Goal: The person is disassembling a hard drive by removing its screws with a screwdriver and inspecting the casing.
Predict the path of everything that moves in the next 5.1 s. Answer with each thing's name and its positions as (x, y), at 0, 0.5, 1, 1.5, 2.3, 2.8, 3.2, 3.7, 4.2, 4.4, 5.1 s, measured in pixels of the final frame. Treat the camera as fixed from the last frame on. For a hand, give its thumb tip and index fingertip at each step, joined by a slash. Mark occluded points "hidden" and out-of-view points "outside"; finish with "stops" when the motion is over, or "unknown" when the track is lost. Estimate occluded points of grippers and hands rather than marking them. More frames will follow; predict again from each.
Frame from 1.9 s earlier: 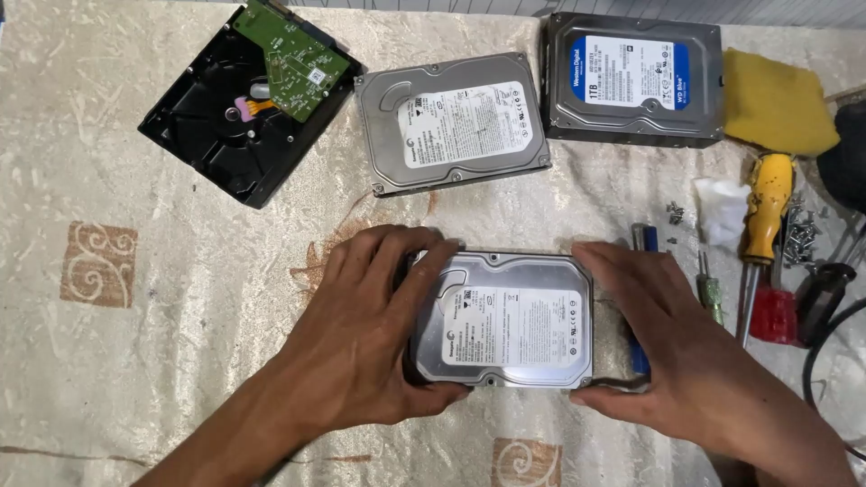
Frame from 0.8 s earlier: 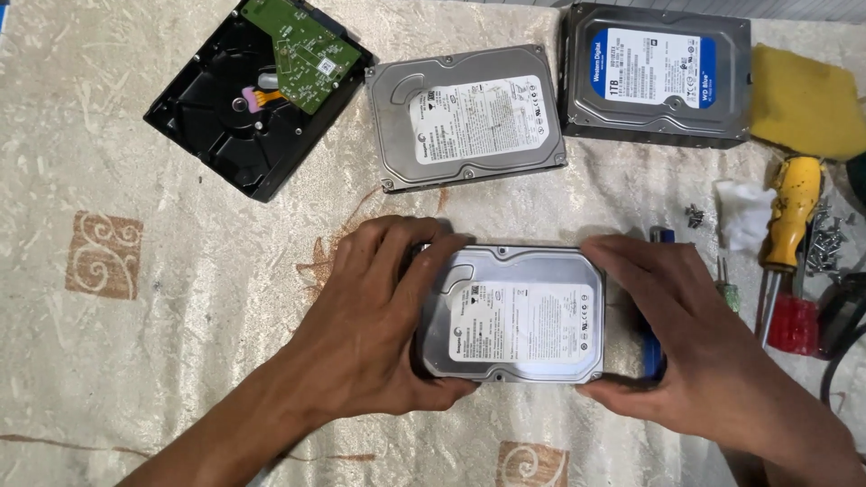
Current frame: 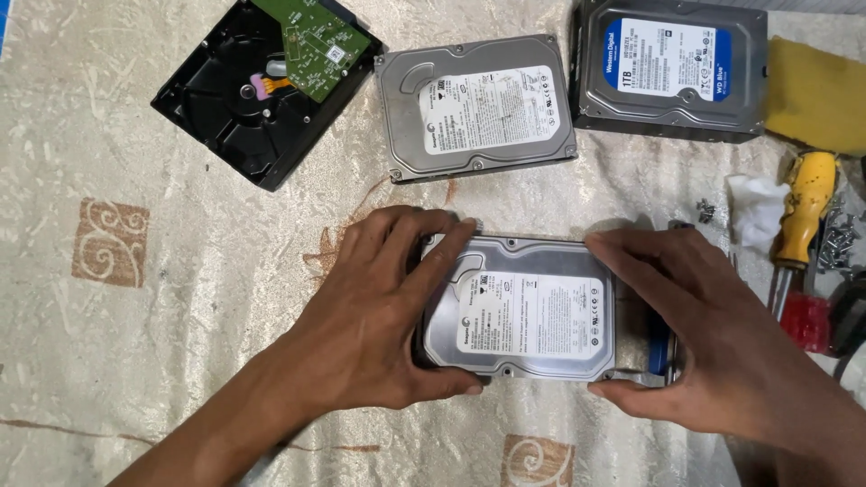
left hand: (478, 393)/(473, 223) (482, 393)/(473, 223) (444, 398)/(463, 225) (424, 398)/(455, 225) (423, 380)/(449, 215) (432, 378)/(450, 224) (432, 377)/(457, 225) (459, 376)/(481, 245) (464, 378)/(487, 294) (466, 381)/(490, 302) (466, 376)/(475, 246)
right hand: (601, 396)/(593, 241) (608, 397)/(594, 247) (605, 387)/(595, 242) (603, 384)/(595, 242) (592, 394)/(596, 247) (586, 391)/(597, 246) stops

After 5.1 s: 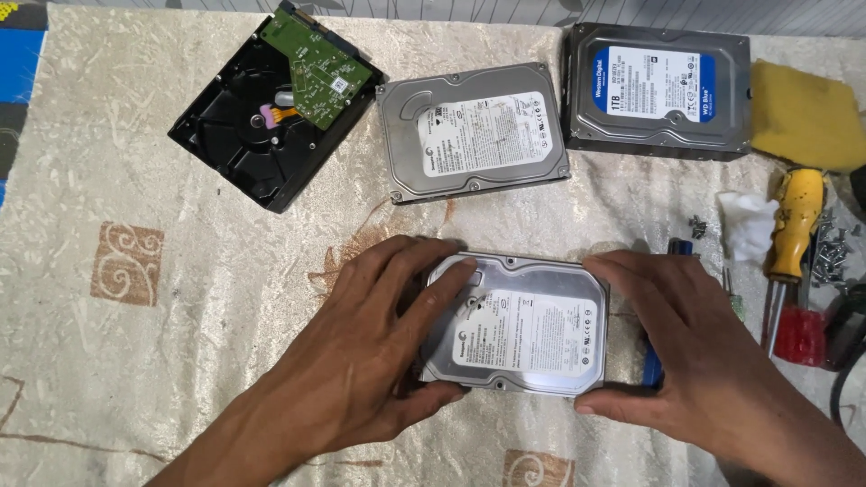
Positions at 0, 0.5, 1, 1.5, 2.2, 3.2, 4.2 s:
silver hard drive cover with white label: (513, 325) (513, 327) (542, 330) (524, 331) (537, 331) (529, 350) (529, 334)
left hand: (465, 392)/(470, 266) (466, 408)/(468, 251) (483, 428)/(477, 234) (458, 423)/(461, 237) (461, 410)/(476, 272) (481, 448)/(480, 257) (488, 402)/(494, 326)
right hand: (583, 410)/(591, 265) (584, 413)/(594, 266) (639, 423)/(619, 258) (639, 409)/(610, 230) (720, 396)/(618, 259) (620, 449)/(620, 268) (609, 422)/(618, 272)

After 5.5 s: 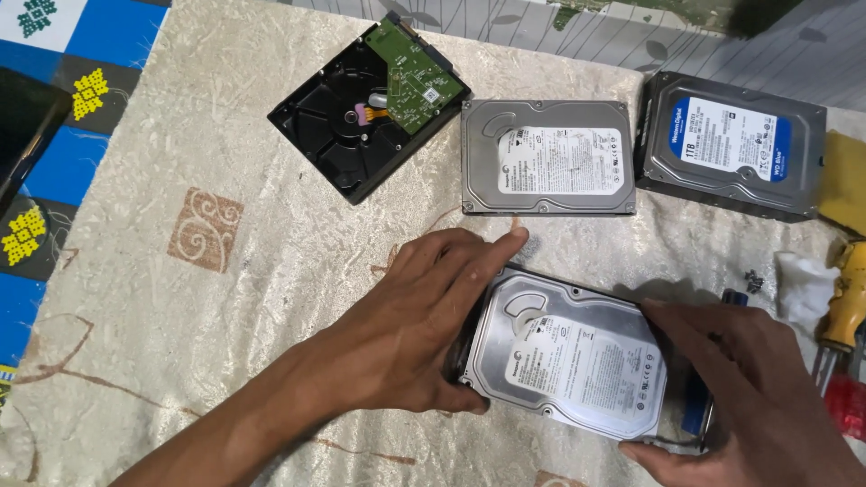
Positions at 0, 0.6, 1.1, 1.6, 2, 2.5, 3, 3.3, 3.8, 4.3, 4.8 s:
left hand: (481, 419)/(514, 231) (479, 415)/(514, 237) (473, 412)/(508, 238) (448, 403)/(501, 250) (457, 395)/(499, 252) (469, 394)/(503, 261) (469, 392)/(504, 257) (467, 392)/(509, 258) (468, 394)/(514, 261) (471, 395)/(511, 262) (468, 401)/(512, 258)

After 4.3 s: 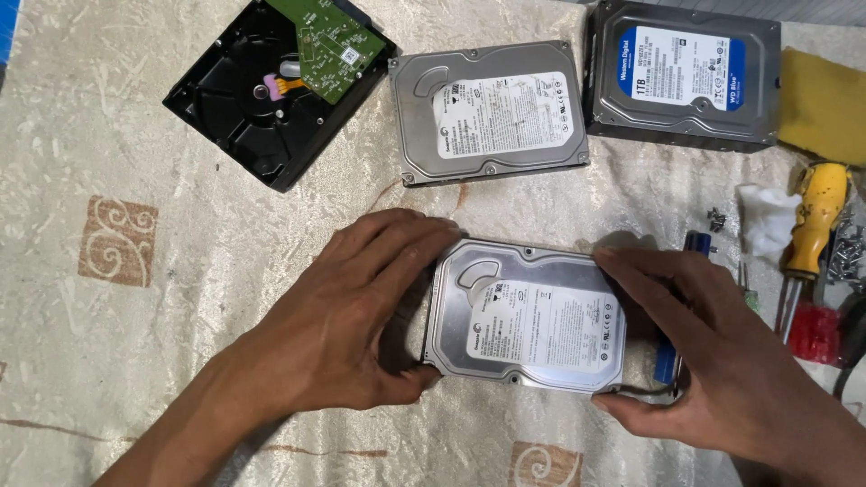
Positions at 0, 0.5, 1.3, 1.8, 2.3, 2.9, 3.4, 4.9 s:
silver hard drive cover with white label: (525, 317) (536, 320) (536, 319) (537, 319) (538, 318) (662, 259) (715, 249) (531, 320)
black hard drive base with platter: hidden (518, 310) (517, 311) (521, 314) (526, 321) (532, 330) stops
left hand: (434, 382)/(455, 236) (432, 387)/(455, 231) (426, 398)/(458, 233) (453, 393)/(467, 236) (447, 390)/(465, 231) (562, 394)/(420, 240) outside/(441, 283) (448, 405)/(461, 235)
right hand: (601, 402)/(604, 261) (618, 405)/(619, 260) (619, 405)/(615, 255) (617, 409)/(618, 256) (617, 408)/(632, 257) outside/(762, 238) outside (604, 407)/(616, 265)

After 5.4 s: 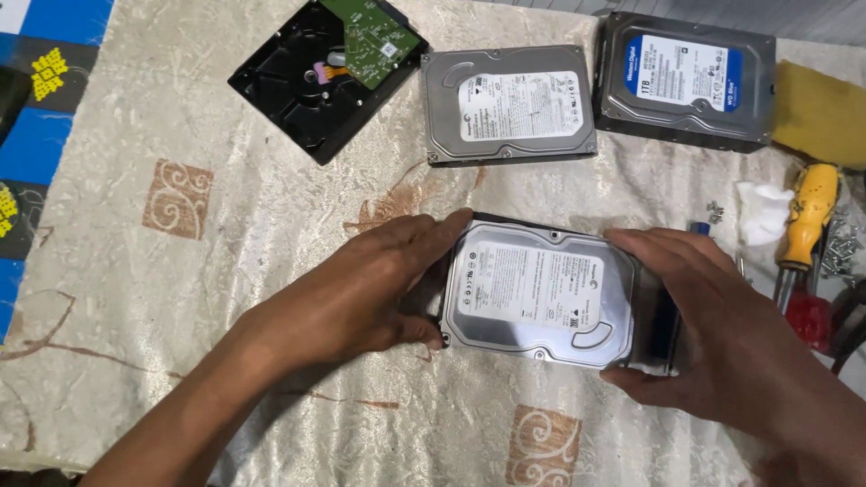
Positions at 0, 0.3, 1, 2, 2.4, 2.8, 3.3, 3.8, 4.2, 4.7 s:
left hand: (432, 344)/(469, 214) (429, 333)/(469, 206) (430, 330)/(468, 204) (448, 347)/(465, 204) (449, 348)/(466, 202) (457, 349)/(468, 203) (457, 350)/(476, 207) (459, 346)/(476, 207) (470, 350)/(486, 209) (474, 351)/(485, 211)
right hand: (613, 380)/(614, 239) (614, 387)/(613, 243) (608, 382)/(611, 241) (603, 380)/(604, 235) (605, 378)/(610, 230) (605, 381)/(611, 233) (606, 377)/(609, 236) (604, 376)/(608, 233) (595, 384)/(609, 228) (601, 384)/(609, 233)

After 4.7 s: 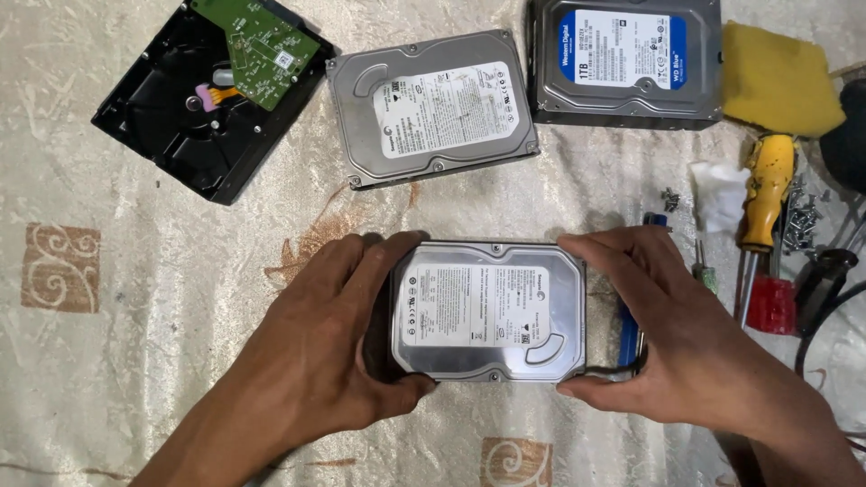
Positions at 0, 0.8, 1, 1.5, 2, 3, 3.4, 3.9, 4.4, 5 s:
left hand: (429, 392)/(420, 237) (463, 399)/(439, 232) (460, 398)/(437, 235) (470, 422)/(437, 224) (467, 390)/(437, 236) (462, 391)/(436, 238) (465, 390)/(433, 238) stops
right hand: (571, 397)/(563, 238) (551, 395)/(553, 235) (549, 392)/(546, 240) (551, 401)/(561, 234) (536, 402)/(541, 247) (534, 310)/(528, 320) (612, 378)/(538, 340) (538, 422)/(515, 350) (489, 411)/(479, 306) (541, 428)/(537, 344)

